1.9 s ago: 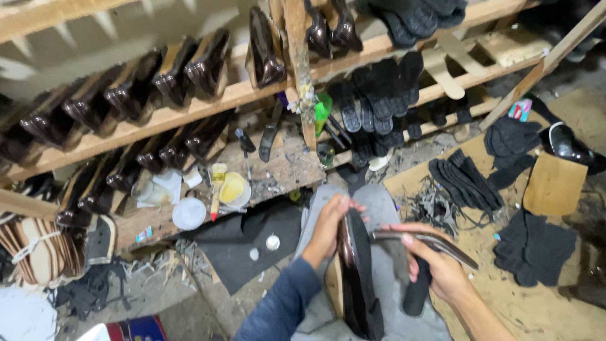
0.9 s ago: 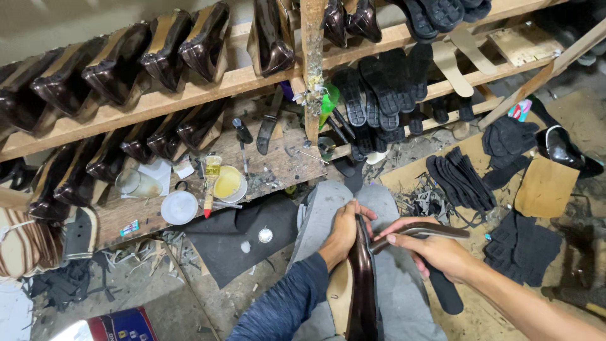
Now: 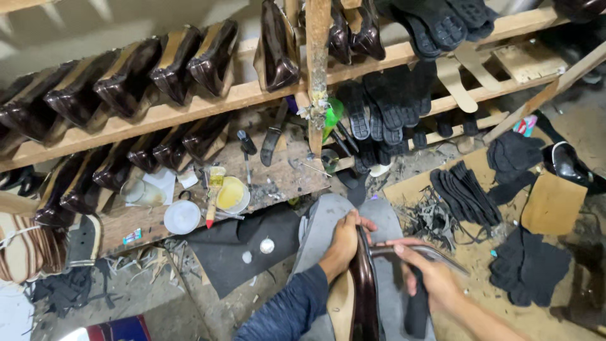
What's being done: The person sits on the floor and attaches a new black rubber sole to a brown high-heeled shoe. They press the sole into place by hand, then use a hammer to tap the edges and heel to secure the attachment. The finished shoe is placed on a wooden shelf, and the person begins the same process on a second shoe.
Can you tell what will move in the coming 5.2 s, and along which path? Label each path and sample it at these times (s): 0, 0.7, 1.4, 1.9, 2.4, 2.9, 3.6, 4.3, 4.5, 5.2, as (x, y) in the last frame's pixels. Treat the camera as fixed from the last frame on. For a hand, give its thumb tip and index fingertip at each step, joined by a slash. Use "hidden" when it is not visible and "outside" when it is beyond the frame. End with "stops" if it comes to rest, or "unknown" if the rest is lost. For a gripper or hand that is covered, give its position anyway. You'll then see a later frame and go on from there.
brown high-heeled shoe with black sole: (360, 286) (360, 289) (373, 230) (376, 239) (385, 252) (387, 271) (385, 239) (386, 259) (387, 265) (354, 259)
cobbler's hammer with black handle: (417, 260) (410, 254) (434, 234) (449, 277) (459, 303) (475, 303) (456, 265) (468, 294) (464, 298) (430, 303)
left hand: (352, 209)/(372, 228) (351, 209)/(371, 229) (382, 177)/(405, 181) (381, 174)/(407, 192) (386, 198)/(411, 219) (393, 221)/(415, 239) (395, 193)/(415, 209) (392, 210)/(417, 230) (396, 219)/(412, 240) (343, 241)/(297, 216)
right hand: (399, 245)/(388, 243) (393, 231)/(380, 233) (437, 226)/(420, 210) (426, 267)/(422, 245) (430, 283)/(432, 265) (432, 297)/(427, 277) (443, 257)/(428, 238) (434, 277)/(422, 256) (439, 279)/(426, 260) (411, 300)/(398, 281)

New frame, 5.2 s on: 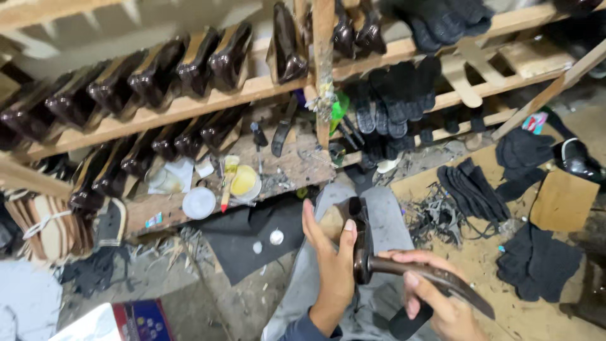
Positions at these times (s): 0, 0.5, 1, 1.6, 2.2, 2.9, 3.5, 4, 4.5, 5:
brown high-heeled shoe with black sole: (356, 237) (369, 242) stops
cobbler's hammer with black handle: (429, 282) (452, 315) (456, 325) (452, 312) (452, 301) (442, 277) (436, 269) (435, 254) (426, 244) (422, 237)
left hand: (346, 221)/(305, 197) (372, 237)/(366, 236) (379, 249)/(363, 242) (381, 254)/(361, 237) (377, 260)/(360, 243) (378, 260)/(363, 247) (381, 265)/(362, 247) (379, 263)/(363, 249) (380, 261)/(365, 247) (379, 258)/(366, 242)
right hand: (411, 280)/(400, 263) (440, 305)/(424, 292) (436, 304)/(425, 294) (424, 300)/(415, 290) (420, 286)/(412, 279) (418, 262)/(411, 260) (420, 249)/(413, 249) (410, 244)/(408, 241) (404, 230)/(401, 229) (403, 217)/(400, 216)

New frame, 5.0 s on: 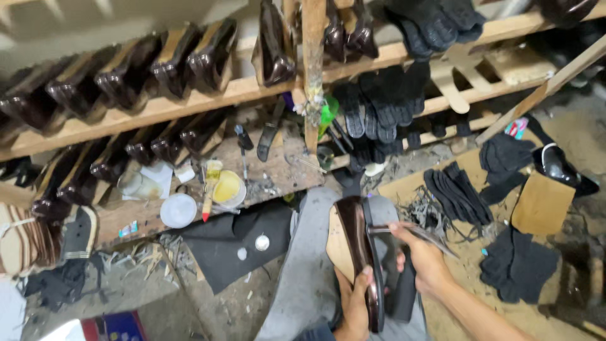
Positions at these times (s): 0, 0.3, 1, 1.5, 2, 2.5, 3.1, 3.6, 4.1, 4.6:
brown high-heeled shoe with black sole: (357, 256) (354, 261) (352, 295) (351, 298) (349, 288) (351, 292) (353, 282) stops
cobbler's hammer with black handle: (410, 246) (413, 245) (423, 300) (417, 304) (420, 287) (422, 289) (424, 273) (424, 276) (420, 278) (425, 246)
left hand: (367, 268)/(353, 251) (365, 276)/(352, 257) (352, 242)/(353, 224) (356, 243)/(361, 236) (358, 239)/(361, 234) (358, 244)/(362, 238) (360, 241)/(365, 234) (362, 248)/(367, 242) stops
right hand: (392, 226)/(388, 224) (398, 228)/(388, 226) (414, 283)/(397, 275) (402, 288)/(389, 277) (394, 276)/(387, 271) (414, 278)/(399, 268) (401, 261)/(391, 256) (404, 263)/(392, 257) (412, 263)/(395, 258) (404, 240)/(392, 239)

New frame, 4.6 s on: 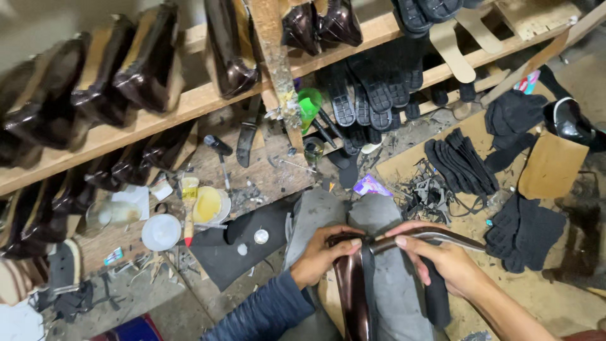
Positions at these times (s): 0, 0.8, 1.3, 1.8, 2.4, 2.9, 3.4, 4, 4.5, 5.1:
brown high-heeled shoe with black sole: (352, 288) (358, 263) (366, 275) (366, 278) (383, 238) (372, 163) (373, 176) (366, 173) (342, 181) (339, 217)
cobbler's hammer with black handle: (426, 245) (436, 286) (459, 299) (437, 298) (398, 338) (398, 338) (398, 338) (398, 338) (421, 308) (447, 273)
left hand: (357, 247)/(363, 238) (354, 242)/(361, 236) (361, 263)/(362, 255) (357, 266)/(362, 259) (370, 188)/(373, 204) (353, 186)/(352, 144) (362, 189)/(365, 163) (351, 186)/(349, 156) (335, 207)/(328, 169) (335, 249)/(331, 179)
right hand: (403, 240)/(390, 237) (440, 284)/(420, 256) (432, 296)/(422, 273) (442, 292)/(416, 271) (413, 311)/(452, 248) (411, 133)/(404, 127) (407, 146)/(391, 151) (396, 138)/(383, 143) (364, 307)/(366, 302) (435, 274)/(435, 245)

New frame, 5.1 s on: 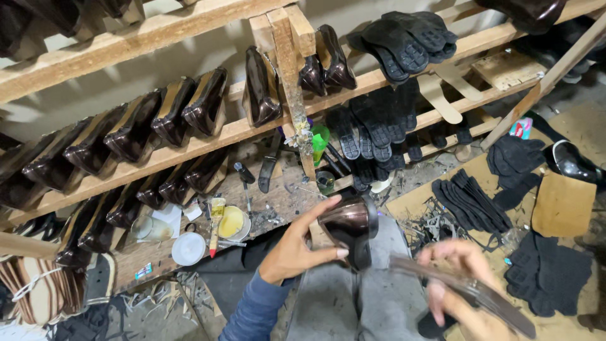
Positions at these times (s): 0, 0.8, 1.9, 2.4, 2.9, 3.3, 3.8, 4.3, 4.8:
brown high-heeled shoe with black sole: (347, 227) (356, 277) (357, 293) (357, 287) (344, 291) (354, 297) (362, 294) (361, 288) (364, 288)
cobbler's hammer with black handle: (453, 289) (433, 317) (434, 334) (443, 307) (432, 322) outside outside outside (451, 332)
left hand: (344, 256)/(340, 195) (352, 264)/(354, 258) (362, 301)/(358, 295) (357, 292)/(354, 288) (319, 289)/(331, 277) (342, 303)/(345, 291) (361, 306)/(364, 290) (366, 308)/(360, 283) (366, 307)/(359, 285)
right hand: (440, 288)/(439, 261) (435, 313)/(415, 290) (434, 335)/(416, 315) (419, 310)/(403, 293) (429, 318)/(410, 298) outside outside/(423, 340) (432, 328)/(418, 320) (420, 322)/(410, 316)

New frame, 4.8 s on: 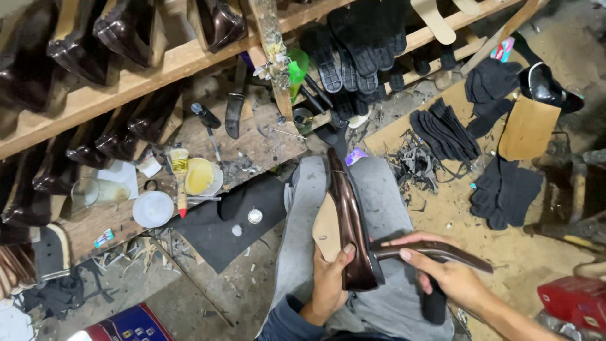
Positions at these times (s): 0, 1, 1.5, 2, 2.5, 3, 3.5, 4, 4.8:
brown high-heeled shoe with black sole: (347, 227) (344, 226) (345, 226) (348, 226) (349, 224) (349, 259) (350, 263) stops
cobbler's hammer with black handle: (431, 260) (414, 240) (414, 223) (412, 212) (412, 201) (418, 267) (416, 263) (423, 250) (418, 241)
left hand: (351, 245)/(342, 224) (353, 248)/(344, 226) (353, 249)/(337, 224) (356, 249)/(338, 224) (357, 248)/(339, 220) (329, 216)/(347, 192) (343, 181)/(362, 191) (339, 174)/(361, 191) (336, 173)/(359, 191)
right hand: (404, 255)/(393, 249) (397, 224)/(388, 218) (385, 217)/(379, 208) (388, 203)/(382, 196) (394, 188)/(383, 186) (407, 252)/(387, 251) (406, 251)/(391, 240) (398, 241)/(389, 234) (399, 231)/(389, 223)

